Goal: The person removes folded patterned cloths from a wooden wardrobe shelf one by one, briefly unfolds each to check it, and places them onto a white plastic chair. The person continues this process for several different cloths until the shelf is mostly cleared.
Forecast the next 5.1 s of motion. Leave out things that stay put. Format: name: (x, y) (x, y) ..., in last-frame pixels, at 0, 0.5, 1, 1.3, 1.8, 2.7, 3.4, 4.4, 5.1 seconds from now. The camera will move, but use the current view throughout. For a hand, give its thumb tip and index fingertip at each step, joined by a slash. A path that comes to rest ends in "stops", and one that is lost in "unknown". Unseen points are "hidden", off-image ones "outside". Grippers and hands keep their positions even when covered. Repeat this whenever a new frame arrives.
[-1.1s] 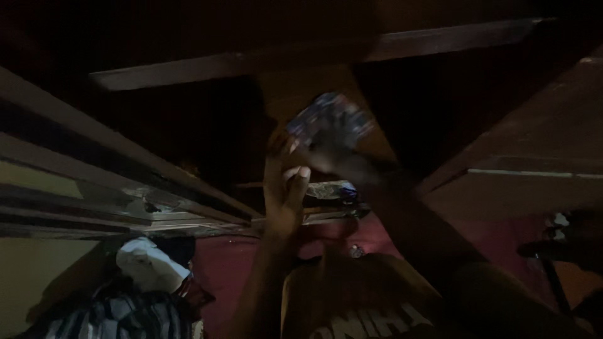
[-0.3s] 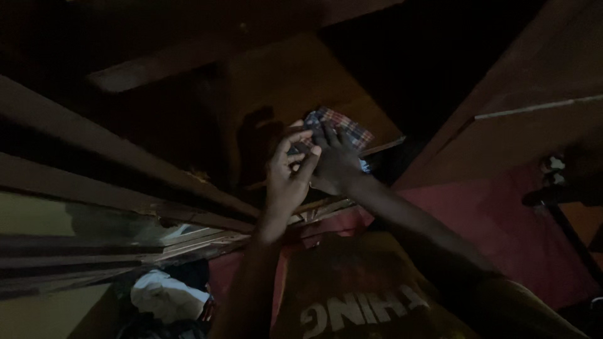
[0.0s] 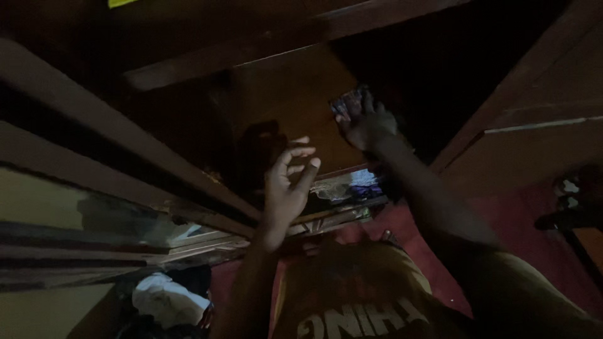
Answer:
folded plaid cloth: (356, 106) (364, 145) (331, 182) (321, 166) (305, 125) hidden (366, 121) (340, 106) (282, 114)
left hand: (315, 158)/(312, 147) (314, 163)/(313, 154) (331, 163)/(321, 139) (358, 174)/(343, 152) (325, 126)/(303, 108) (352, 96)/(333, 73) (395, 138)/(386, 106) (363, 125)/(346, 97) (312, 134)/(290, 102)
right hand: (337, 119)/(349, 95) (335, 168)/(335, 136) (330, 160)/(324, 137) (397, 176)/(385, 165) (408, 183)/(393, 171) (433, 188)/(407, 170) (441, 161)/(422, 151) (420, 148)/(403, 142) (358, 143)/(346, 141)

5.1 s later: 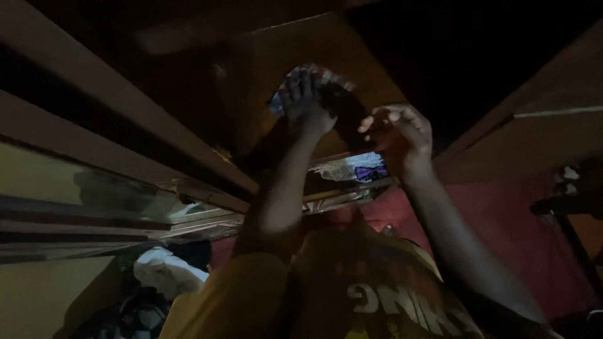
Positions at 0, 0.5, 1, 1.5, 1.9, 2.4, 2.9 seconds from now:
folded plaid cloth: (309, 89) (293, 124) (313, 104) (279, 119) (324, 118) (265, 78) (289, 117)
left hand: (338, 109)/(317, 76) (324, 132)/(300, 106) (339, 128)/(329, 103) (315, 125)/(294, 101) (358, 145)/(345, 123) (288, 81)/(267, 61) (311, 124)/(287, 102)
right hand: (398, 114)/(384, 112) (389, 109)/(367, 105) (373, 113)/(346, 105) (363, 118)/(342, 101) (401, 107)/(387, 98) (371, 135)/(361, 128) (358, 131)/(349, 126)

